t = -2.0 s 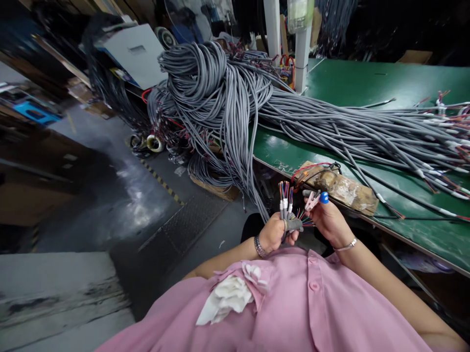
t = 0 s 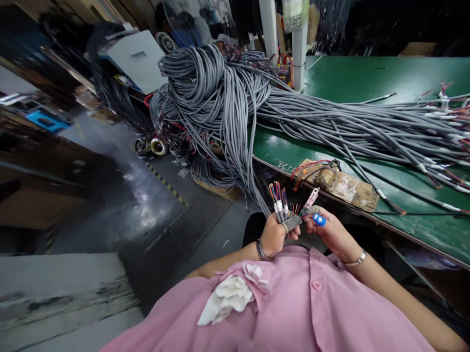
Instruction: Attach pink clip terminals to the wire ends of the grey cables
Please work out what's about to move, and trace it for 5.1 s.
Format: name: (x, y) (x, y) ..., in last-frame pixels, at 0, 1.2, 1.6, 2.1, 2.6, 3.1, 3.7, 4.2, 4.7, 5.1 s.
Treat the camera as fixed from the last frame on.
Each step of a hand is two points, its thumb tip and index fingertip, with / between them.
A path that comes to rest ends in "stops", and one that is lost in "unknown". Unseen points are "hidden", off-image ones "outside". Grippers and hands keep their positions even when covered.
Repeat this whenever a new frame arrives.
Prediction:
bunch of grey cables with coloured wire ends: (283, 214) (285, 216) (282, 215) (284, 208) (283, 210) (283, 209) (286, 208) (288, 223) stops
left hand: (300, 217)/(299, 226) (302, 219)/(302, 232) (299, 220)/(299, 229) (301, 213)/(303, 221) (300, 213)/(303, 222) (299, 218)/(299, 225) (303, 215)/(303, 224) (306, 228)/(300, 237) stops
right hand: (312, 217)/(307, 218) (304, 217)/(308, 221) (324, 204)/(317, 209) (321, 196)/(312, 204) (323, 192)/(312, 199) (321, 193)/(311, 198) (323, 192)/(311, 199) (310, 216)/(311, 222) (311, 214)/(307, 220) (302, 219)/(304, 223)

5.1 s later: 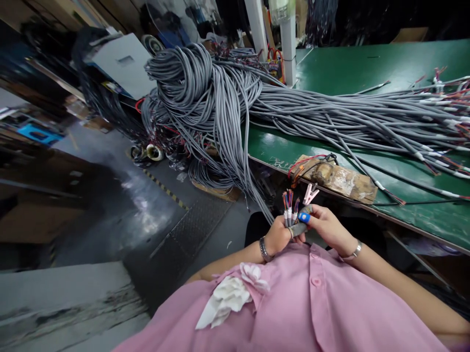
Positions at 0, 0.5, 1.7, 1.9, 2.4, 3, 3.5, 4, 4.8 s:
bunch of grey cables with coloured wire ends: (290, 219) (279, 212) (287, 206) (286, 207) (285, 212) (289, 210) (282, 212) (286, 210) (278, 210)
left hand: (306, 223)/(304, 235) (295, 213)/(298, 224) (306, 215)/(305, 223) (304, 216)/(303, 223) (304, 216)/(303, 226) (306, 213)/(305, 224) (301, 215)/(301, 224) (303, 211)/(303, 220) (295, 211)/(298, 219)
right hand: (301, 216)/(304, 220) (302, 214)/(306, 219) (319, 187)/(309, 196) (323, 186)/(307, 195) (316, 190)/(308, 198) (319, 187)/(308, 192) (320, 187)/(309, 195) (318, 189)/(310, 197) (316, 189)/(309, 195)

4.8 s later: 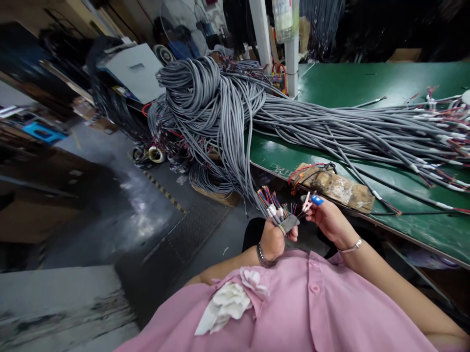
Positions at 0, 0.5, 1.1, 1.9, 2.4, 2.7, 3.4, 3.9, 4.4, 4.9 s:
right hand: (314, 196)/(307, 202) (318, 196)/(306, 203) (321, 195)/(308, 201) (317, 206)/(308, 213) (317, 195)/(309, 202) (318, 195)/(309, 201) (317, 199)/(310, 205) (318, 195)/(306, 202) (324, 195)/(308, 201) (309, 223)/(305, 221)

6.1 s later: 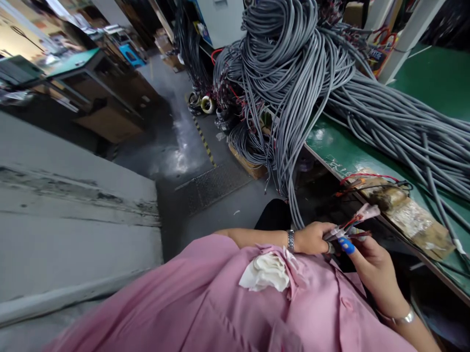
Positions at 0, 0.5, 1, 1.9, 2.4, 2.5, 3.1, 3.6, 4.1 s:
bunch of grey cables with coloured wire ends: (332, 236) (311, 212) (329, 222) (322, 218) (330, 229) (327, 229) (324, 226) (326, 228) (322, 222)
left hand: (341, 256)/(344, 242) (330, 218)/(332, 221) (358, 240)/(355, 239) (345, 232)/(337, 240) (353, 248)/(338, 251) (353, 246)/(338, 251) (347, 240)/(335, 246) (349, 245)/(335, 246) (346, 236)/(336, 243)
right hand: (343, 248)/(341, 237) (361, 245)/(356, 240) (350, 244)/(339, 245) (353, 240)/(352, 243) (349, 236)/(345, 235) (349, 236)/(346, 238) stops

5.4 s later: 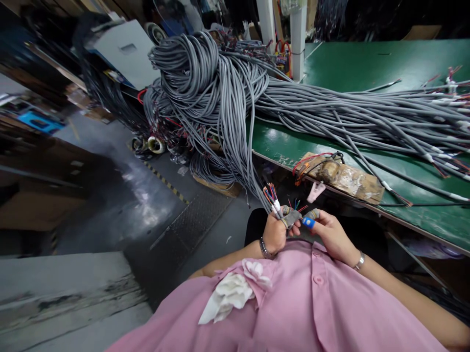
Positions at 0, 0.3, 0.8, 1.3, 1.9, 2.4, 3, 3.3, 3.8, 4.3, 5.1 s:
bunch of grey cables with coloured wire ends: (278, 212) (277, 211) (291, 209) (293, 211) (286, 215) (289, 204) (290, 204) (290, 207) (290, 213) (292, 215) (285, 210)
left hand: (297, 212)/(296, 220) (297, 212)/(295, 221) (312, 210)/(306, 220) (312, 212)/(305, 219) (309, 219)/(303, 226) (308, 216)/(302, 218) (311, 214)/(304, 218) (311, 217)/(304, 223) (311, 219)/(303, 225) (313, 221)/(306, 229) (305, 212)/(302, 219)
right hand: (305, 220)/(308, 225) (322, 209)/(315, 217) (326, 184)/(314, 195) (325, 181)/(313, 190) (329, 184)/(313, 192) (323, 186)/(314, 194) (326, 183)/(311, 189) (328, 184)/(314, 194) (312, 211)/(311, 213) (309, 215)/(311, 217) (325, 186)/(313, 195)

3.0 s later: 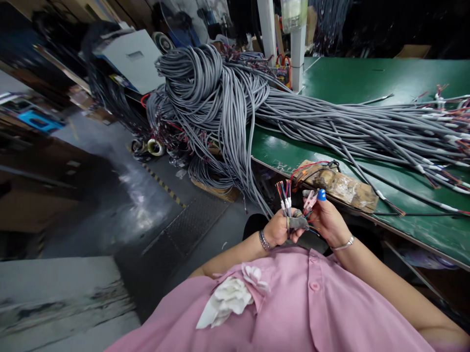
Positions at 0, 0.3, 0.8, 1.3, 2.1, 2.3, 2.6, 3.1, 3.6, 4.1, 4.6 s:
bunch of grey cables with coloured wire ends: (287, 210) (286, 213) (287, 220) (288, 222) (281, 216) (281, 214) (286, 213) (281, 215) (288, 221) (282, 218) (286, 212)
left hand: (307, 221)/(300, 225) (306, 225)/(300, 230) (307, 226)/(299, 232) (308, 228)/(302, 236) (301, 219)/(299, 226) (300, 215)/(298, 224) (304, 214)/(301, 223) (301, 217)/(298, 226) (306, 225)/(302, 235) (302, 221)/(299, 231) (305, 217)/(301, 227)
right hand: (322, 191)/(307, 197) (324, 191)/(311, 201) (308, 218)/(308, 220) (305, 222)/(307, 224) (321, 194)/(310, 202) (321, 192)/(311, 201) (320, 194)/(313, 201) (322, 198)/(311, 204) (307, 222)/(306, 222) (313, 215)/(312, 219) (320, 193)/(312, 204)

